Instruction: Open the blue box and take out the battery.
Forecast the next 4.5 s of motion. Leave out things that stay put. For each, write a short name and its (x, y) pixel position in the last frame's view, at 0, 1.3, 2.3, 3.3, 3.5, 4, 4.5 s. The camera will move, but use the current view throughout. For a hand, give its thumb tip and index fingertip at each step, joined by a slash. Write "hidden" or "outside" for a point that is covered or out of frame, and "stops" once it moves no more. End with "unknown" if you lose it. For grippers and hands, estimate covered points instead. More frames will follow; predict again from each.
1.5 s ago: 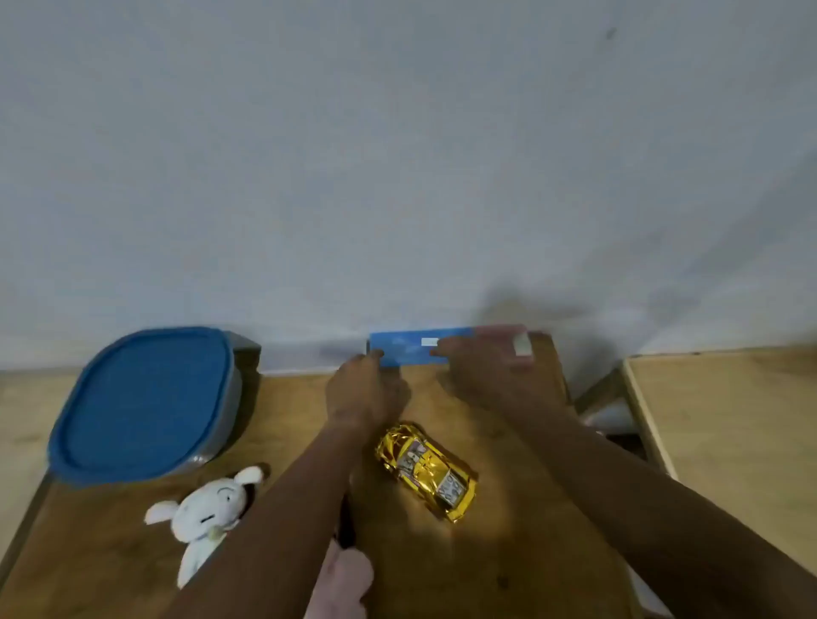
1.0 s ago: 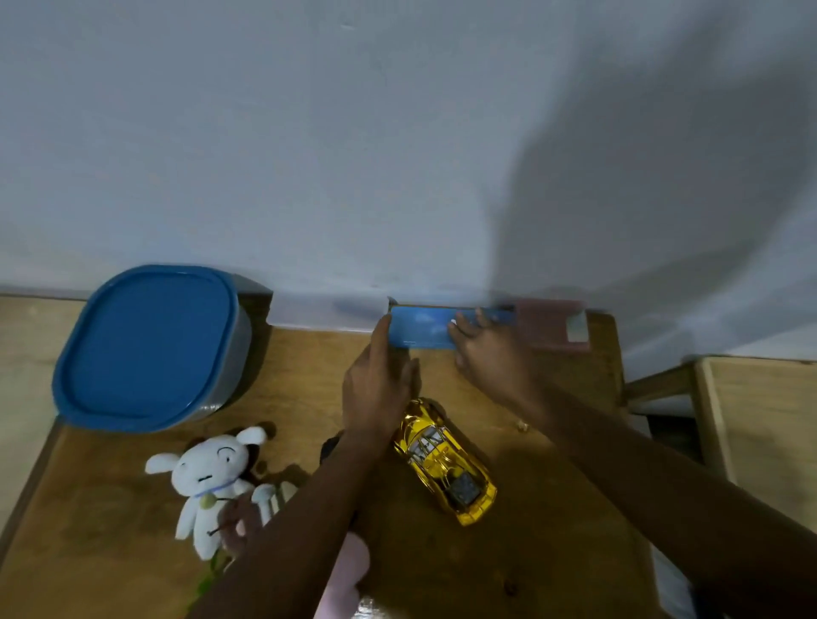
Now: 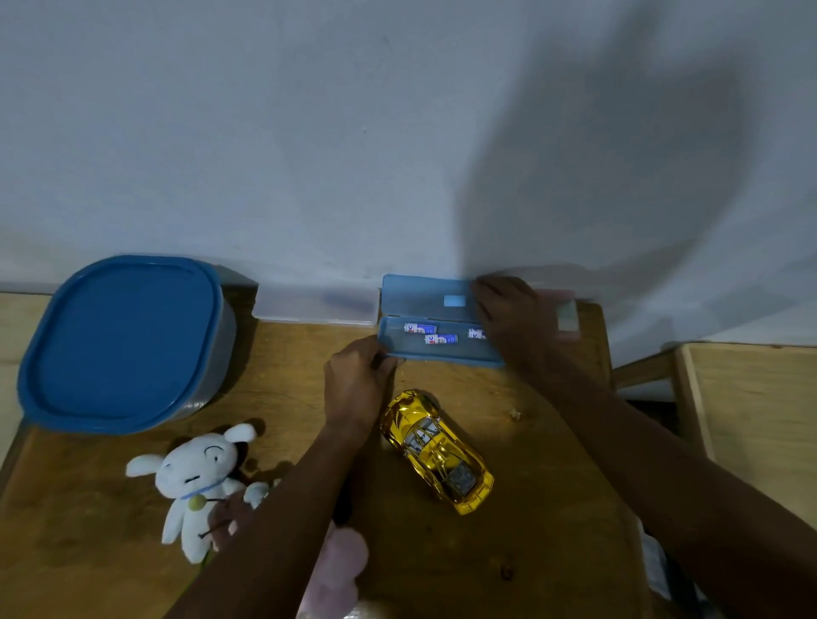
blue and white battery: (420, 329) (420, 329) (411, 334) hidden hidden (465, 333) hidden
blue and white battery: (440, 340) (440, 340) (440, 340) (440, 340) (440, 340) (476, 354) (462, 350)
right hand: (489, 310)/(482, 293) (473, 337)/(464, 334) (429, 341)/(409, 323) (428, 334)/(399, 315) (427, 335)/(401, 318) (458, 305)/(453, 294) (468, 338)/(464, 329)

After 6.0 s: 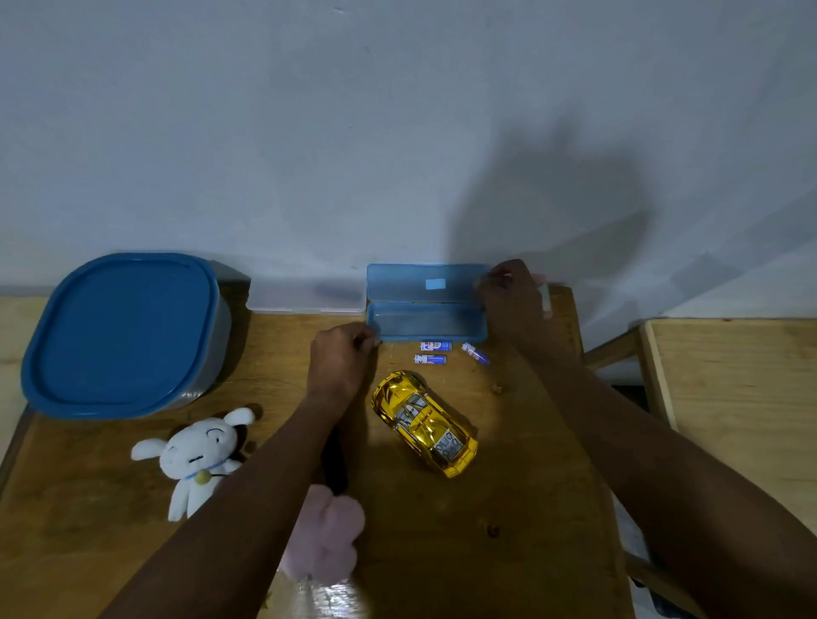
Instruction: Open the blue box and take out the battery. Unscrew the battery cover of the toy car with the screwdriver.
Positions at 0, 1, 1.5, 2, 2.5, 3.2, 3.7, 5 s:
black-handled screwdriver: hidden hidden hidden hidden hidden (317, 309) (320, 310) (487, 409)
left hand: (375, 337)/(374, 332) (380, 310)/(371, 306) (298, 318)/(245, 287) (288, 321)/(235, 284) (289, 322)/(238, 289) (281, 330)/(284, 325) (280, 329)/(283, 325) (443, 396)/(381, 367)
right hand: (478, 282)/(489, 278) (474, 327)/(466, 308) (328, 316)/(325, 295) (310, 315)/(318, 302) (313, 312)/(326, 308) (323, 274)/(333, 277) (326, 313)/(326, 302) (489, 417)/(478, 419)

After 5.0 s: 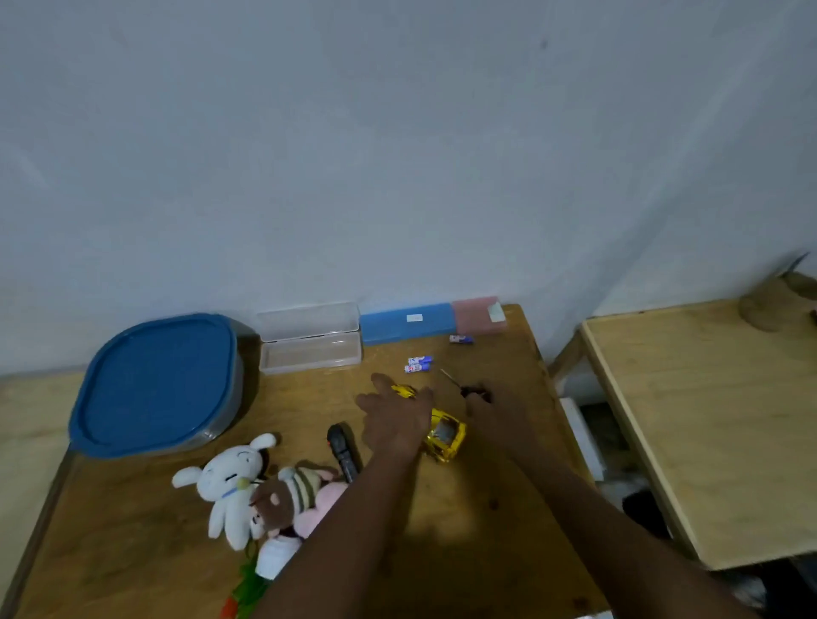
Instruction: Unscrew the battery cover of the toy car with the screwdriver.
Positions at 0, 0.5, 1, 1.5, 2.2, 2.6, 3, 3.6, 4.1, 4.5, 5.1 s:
gold toy car: (433, 425) (425, 430) (405, 420) (403, 418) (418, 422) stops
black-handled screwdriver: (467, 389) (516, 425) (475, 407) (476, 412) (484, 409) (487, 412) (477, 395) (478, 385) (476, 394) stops
black battery cover: hidden hidden (411, 424) (409, 426) (431, 432) (435, 433) (433, 426) stops
left hand: (432, 385)/(379, 376) (439, 418)/(388, 401) (413, 412)/(415, 402) (402, 405)/(419, 403) (424, 412)/(429, 412) (426, 412)/(434, 406) (420, 404)/(430, 401) (422, 399)/(430, 395) (429, 403)/(432, 396) (431, 403)/(433, 398) (424, 404)/(427, 396)
right hand: (470, 395)/(462, 401) (517, 430)/(519, 446) (468, 411)/(459, 400) (465, 410)/(457, 399) (474, 407)/(467, 395) (463, 408)/(478, 408) (471, 396)/(460, 364) (463, 370)/(452, 331) (465, 353)/(467, 358) (459, 388)/(447, 330) (460, 374)/(456, 329)

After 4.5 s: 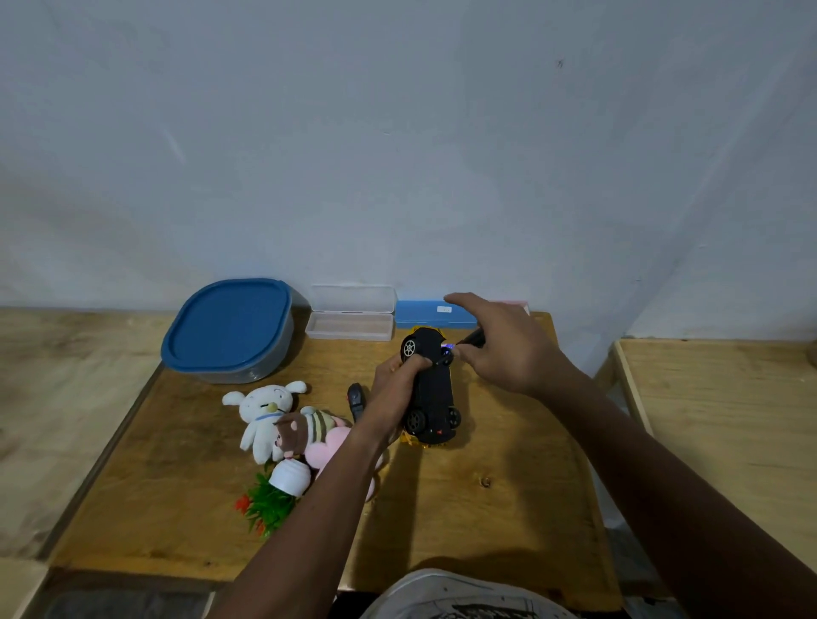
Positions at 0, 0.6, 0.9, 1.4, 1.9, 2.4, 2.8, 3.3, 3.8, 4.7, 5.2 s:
gold toy car: (429, 385) (425, 384) (424, 383) (427, 385) (426, 382) (426, 381) (425, 379) (427, 379) (437, 393) (447, 433) (451, 445)
black-handled screwdriver: (465, 343) (462, 347) (461, 342) (465, 340) (463, 337) (464, 338) (461, 343) (469, 343) (457, 355) (526, 421) (536, 435)
black battery cover: (435, 384) (431, 382) (429, 381) (432, 383) (431, 379) (431, 377) (430, 376) (429, 375) (440, 392) (452, 431) (454, 443)
left hand: (429, 360)/(434, 360) (422, 359)/(429, 357) (419, 359)/(427, 357) (421, 360)/(430, 359) (420, 357)/(428, 356) (420, 355)/(427, 353) (420, 354)/(426, 354) (419, 355)/(433, 357) (433, 369)/(440, 367) (448, 407)/(450, 413) (445, 422)/(461, 421)
right hand: (449, 341)/(446, 292) (448, 325)/(455, 293) (455, 341)/(443, 288) (456, 338)/(445, 288) (456, 339)/(440, 275) (457, 337)/(441, 289) (453, 328)/(460, 342) (467, 348)/(459, 337) (442, 366)/(449, 341) (520, 425)/(518, 421) (529, 434)/(531, 436)

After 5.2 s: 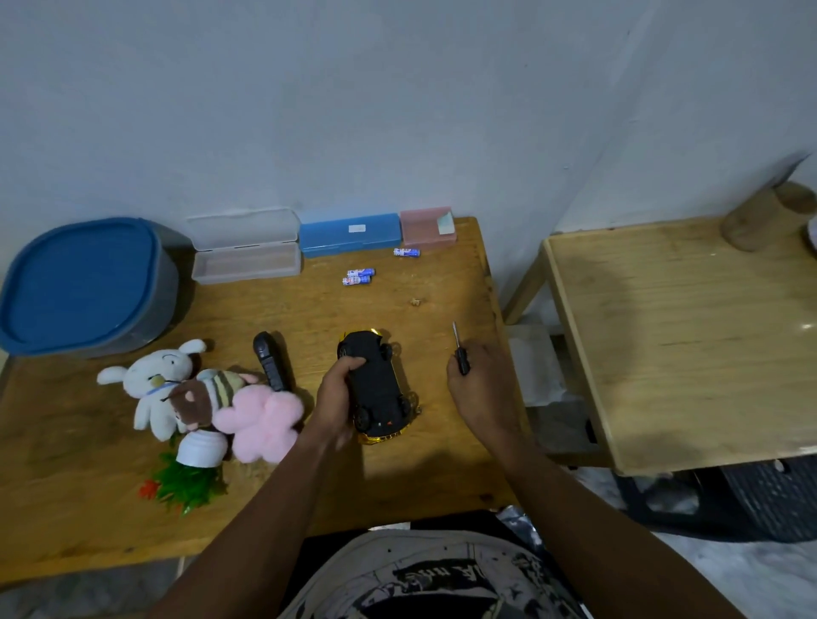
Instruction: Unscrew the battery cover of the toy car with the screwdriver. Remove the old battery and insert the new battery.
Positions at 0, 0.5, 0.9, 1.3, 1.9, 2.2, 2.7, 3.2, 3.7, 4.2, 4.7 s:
gold toy car: (374, 385) (373, 391) (348, 380) (348, 372) (322, 355) (316, 364) (326, 373) (334, 360) (332, 356) (336, 353) (339, 359)
black battery cover: (377, 383) (374, 387) (349, 371) (351, 364) (373, 331) (381, 371) (383, 372) hidden hidden hidden hidden
blue and white battery: hidden hidden hidden hidden (318, 342) (312, 352) (321, 362) (333, 348) stops
blue and white battery: hidden hidden hidden hidden (323, 352) (317, 363) (326, 372) (336, 360) stops
blue and white battery: hidden hidden hidden hidden (327, 362) (321, 372) (330, 381) (342, 370) stops
left hand: (364, 363)/(382, 358) (354, 368)/(382, 361) (322, 354)/(358, 345) (325, 346)/(355, 342) (306, 338)/(332, 330) (298, 348)/(326, 339) (309, 358)/(336, 349) (317, 348)/(344, 336) (316, 343)/(329, 320) (315, 337)/(344, 327) (309, 342)/(340, 333)
right hand: (456, 357)/(459, 359) (421, 360)/(427, 335) (346, 384)/(337, 345) (344, 377)/(337, 342) (378, 326)/(371, 310) (391, 364)/(374, 354) (384, 364)/(384, 344) (344, 351)/(348, 309) (333, 351)/(359, 293) (336, 346)/(344, 318) (347, 343)/(346, 331)

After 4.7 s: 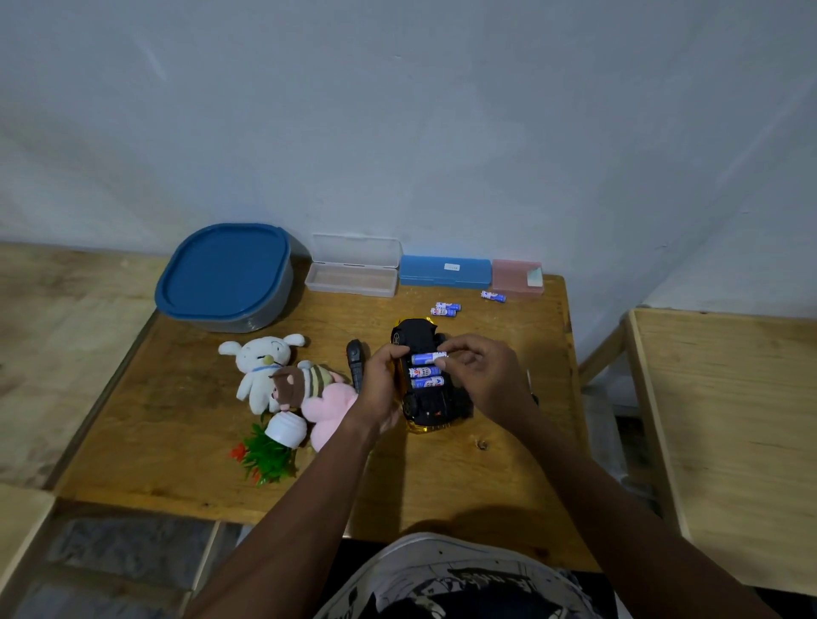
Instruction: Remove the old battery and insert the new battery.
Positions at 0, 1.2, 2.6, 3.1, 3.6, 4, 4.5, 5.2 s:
gold toy car: (425, 374) (426, 365) (417, 361) (418, 358) (411, 357) (410, 357) (419, 374) (423, 373)
blue and white battery: (429, 357) hidden (469, 361) (463, 358) (455, 361) (464, 356) hidden hidden
blue and white battery: (425, 371) hidden (465, 367) (459, 364) (453, 367) hidden hidden hidden
blue and white battery: (428, 382) hidden (424, 369) (427, 367) (421, 361) (431, 349) (485, 383) (481, 364)
left hand: (404, 352)/(430, 352) (416, 348)/(430, 335) (408, 339)/(415, 338) (411, 338)/(419, 326) (402, 339)/(419, 340) (414, 329)/(407, 334) (418, 342)/(416, 340) (413, 337)/(398, 316)
right hand: (442, 359)/(441, 349) (421, 363)/(420, 358) (439, 366)/(443, 356) (433, 362)/(441, 350) (422, 362)/(424, 350) (431, 343)/(437, 349) (475, 365)/(469, 358) (462, 339)/(459, 342)

